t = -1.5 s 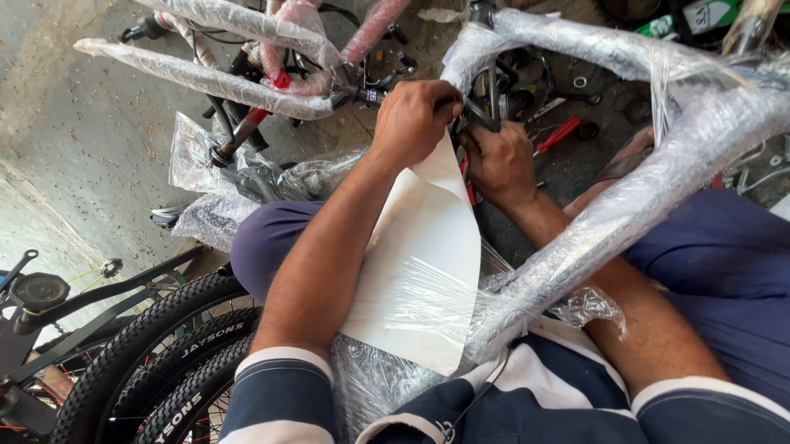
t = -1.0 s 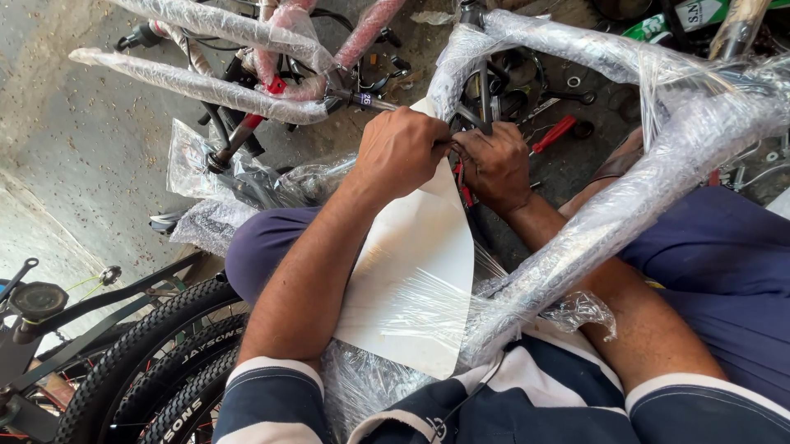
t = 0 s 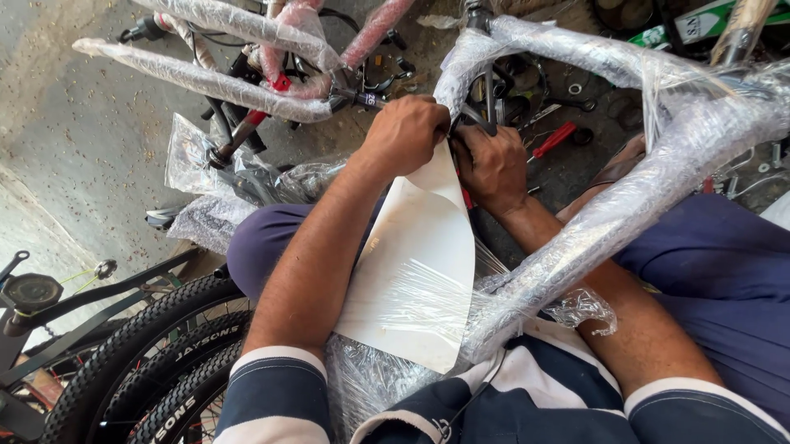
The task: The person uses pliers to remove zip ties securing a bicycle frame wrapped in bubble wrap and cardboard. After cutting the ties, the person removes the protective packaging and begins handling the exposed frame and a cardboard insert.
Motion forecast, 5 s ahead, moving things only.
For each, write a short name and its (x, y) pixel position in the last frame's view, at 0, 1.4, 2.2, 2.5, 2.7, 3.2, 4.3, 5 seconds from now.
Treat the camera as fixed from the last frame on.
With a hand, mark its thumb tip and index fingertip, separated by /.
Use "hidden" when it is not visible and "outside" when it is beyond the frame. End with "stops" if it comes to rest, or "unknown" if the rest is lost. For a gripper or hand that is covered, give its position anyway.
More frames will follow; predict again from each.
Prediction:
small black hex key: hidden (484, 147) (491, 143) hidden hidden hidden hidden (505, 140)
left hand: (435, 132)/(439, 131) (451, 167)/(461, 138) (464, 152)/(467, 144) (460, 144)/(468, 149) (456, 144)/(466, 147) (458, 142)/(465, 146) stops
right hand: (453, 141)/(457, 136) (486, 151)/(489, 144) (482, 147)/(482, 149) (485, 158)/(495, 142) (497, 155)/(495, 142) (488, 145)/(492, 142) (504, 130)/(503, 143) (496, 144)/(495, 131)

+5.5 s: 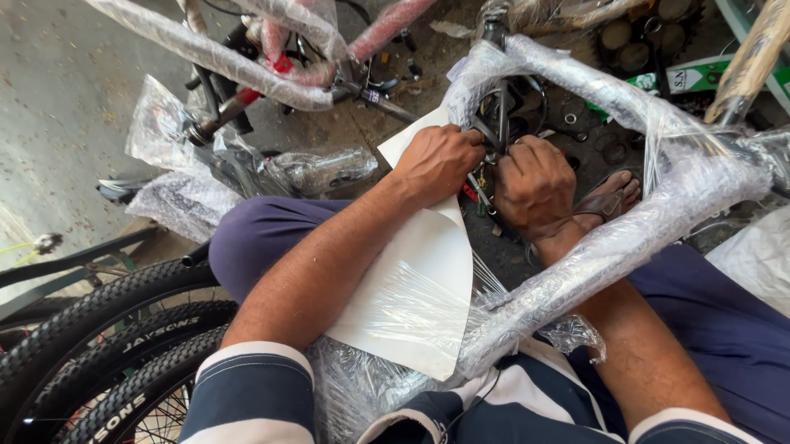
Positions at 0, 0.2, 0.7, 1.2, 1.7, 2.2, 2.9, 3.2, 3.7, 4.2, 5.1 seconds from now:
bubble-wrapped bicycle frame: (597, 257) (593, 255) (588, 257) (586, 255) (588, 255) (597, 256) (611, 250) (615, 251) (618, 250) stops
left hand: (467, 156)/(467, 161) (466, 155)/(474, 159) (471, 145)/(480, 134) (453, 132)/(482, 113) (461, 129)/(476, 108) (457, 127)/(473, 106) (472, 139)/(465, 121) (478, 164)/(465, 180) (510, 172)/(502, 170) (497, 160)/(492, 158) (479, 130)/(485, 123)
right hand: (503, 160)/(508, 157) (498, 165)/(500, 158) (494, 170)/(492, 160) (503, 168)/(504, 161) (509, 140)/(514, 130) (503, 128)/(506, 124) (489, 127)/(494, 117) (489, 127)/(491, 119) stops

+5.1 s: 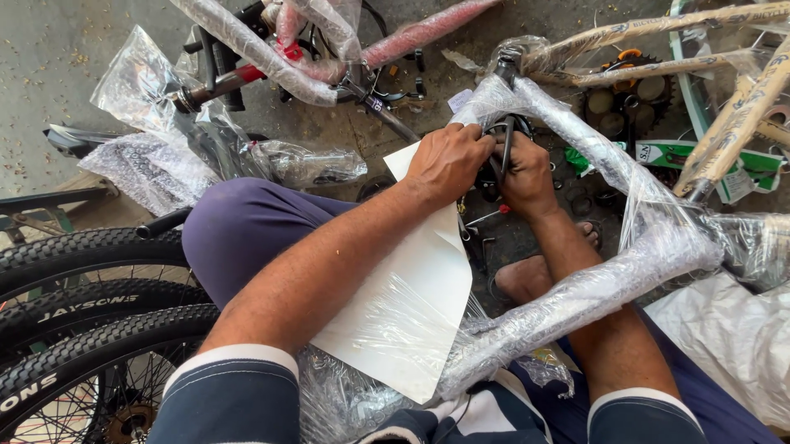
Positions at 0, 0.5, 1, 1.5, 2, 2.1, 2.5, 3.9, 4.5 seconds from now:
bubble-wrapped bicycle frame: (578, 300) (571, 301) (557, 304) (534, 298) (522, 296) (524, 297) (524, 299) (510, 225) (476, 248)
left hand: (474, 154)/(481, 148) (471, 154)/(480, 148) (473, 164)/(475, 150) (465, 165)/(479, 149) (465, 161)/(470, 154) (467, 160)/(472, 154) (465, 169)/(477, 149) (445, 155)/(450, 150) (436, 150)/(443, 144)
right hand: (488, 153)/(484, 145) (486, 152)/(486, 142) (487, 157)/(491, 148) (497, 172)/(498, 166) (486, 172)/(491, 173) (489, 170)/(492, 172) (493, 172)/(497, 174) outside/(789, 443) (564, 319)/(575, 314)

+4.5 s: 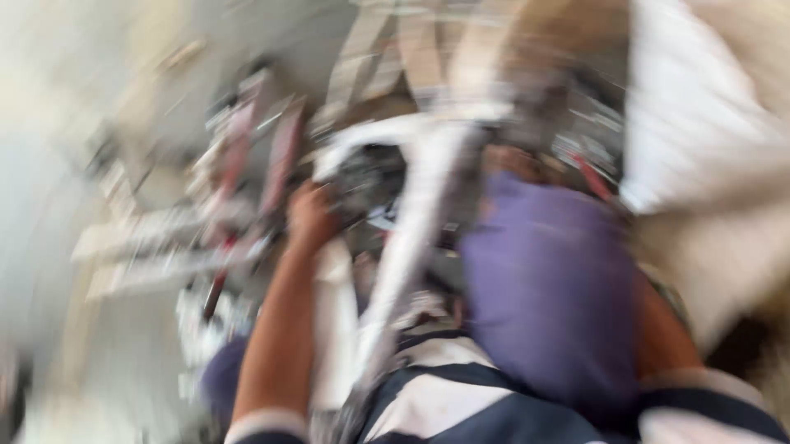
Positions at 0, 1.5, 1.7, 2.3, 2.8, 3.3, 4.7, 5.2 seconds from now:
bubble-wrapped bicycle frame: (413, 234) (479, 216) (477, 212) (477, 210) (479, 215) (483, 211) stops
left hand: (332, 206)/(332, 200) (339, 176)/(347, 179) stops
right hand: (568, 211)/(575, 199) (442, 170)/(426, 144) (441, 166)/(417, 145) (445, 173)/(456, 158) (459, 175)/(430, 154) (440, 155)/(403, 147) (454, 162)/(457, 153) (445, 170)/(453, 171)

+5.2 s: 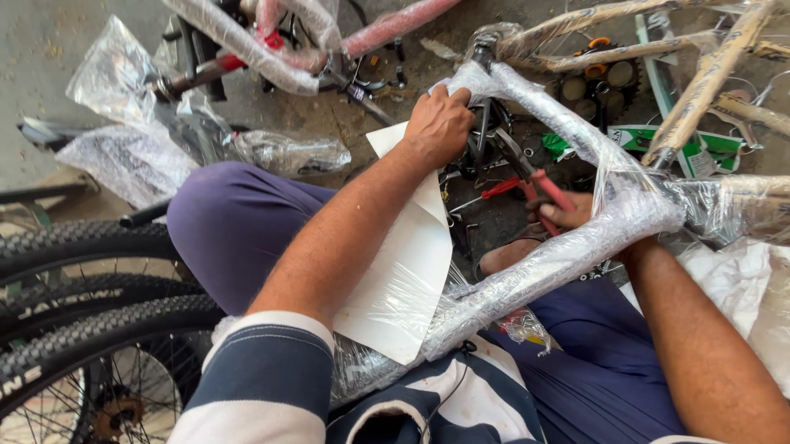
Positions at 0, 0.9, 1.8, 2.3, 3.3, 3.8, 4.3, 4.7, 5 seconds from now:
bubble-wrapped bicycle frame: (549, 264) (494, 253) (527, 271) (503, 264) (529, 225) (517, 197) (506, 173) (499, 158) (611, 271)
red-handled pliers: (531, 176) (467, 205) stops
plastic-wrapped crank arm with pedal: (294, 152) (294, 152) (294, 152) (294, 152) (294, 152) (294, 152) (183, 170) (48, 193) outside
left hand: (460, 121)/(464, 128) (419, 140)/(429, 128) (466, 307)/(490, 244) (547, 249)/(556, 188) (469, 136)/(480, 90) (223, 177)/(205, 144) (299, 160)/(302, 139) (91, 196)/(22, 175) outside
right hand: (548, 208)/(538, 208) (524, 209)/(525, 206) (549, 409)/(546, 404) (597, 392)/(598, 381) (597, 188)/(615, 135) unknown

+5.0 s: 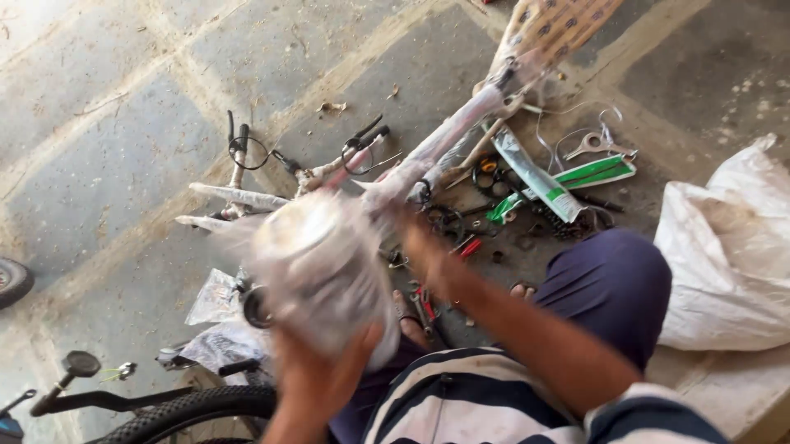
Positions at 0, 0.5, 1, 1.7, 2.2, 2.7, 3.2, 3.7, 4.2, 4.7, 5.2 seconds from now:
bubble-wrapped bicycle frame: (413, 166) (409, 183) (389, 182) (394, 168) (390, 169) (390, 183) (389, 202) (386, 184) (388, 180) (389, 174) (388, 171)
plastic-wrapped crank arm with pedal: (323, 277) (501, 214) (408, 216) (405, 211) (422, 227) (421, 215) (413, 214) (405, 205) (403, 203) (404, 199) (418, 172)
left hand: (344, 315)/(263, 277) (341, 288)/(267, 259) (317, 276)/(251, 257) (298, 270)/(237, 255) (291, 266)/(227, 267) (428, 239)/(418, 197) (436, 234)/(426, 207) (418, 228)/(408, 189) (415, 225)/(396, 206) (405, 239)/(402, 204) (425, 219)/(414, 182)
right hand: (425, 263)/(396, 197) (516, 250)/(524, 199) (406, 240)/(410, 215) (391, 224)/(408, 195) (408, 230)/(428, 214) (433, 185)/(419, 189) (423, 185)/(413, 178) (428, 190)/(429, 155) (430, 191)/(430, 160) (427, 187)/(427, 165) (456, 169)/(456, 157)

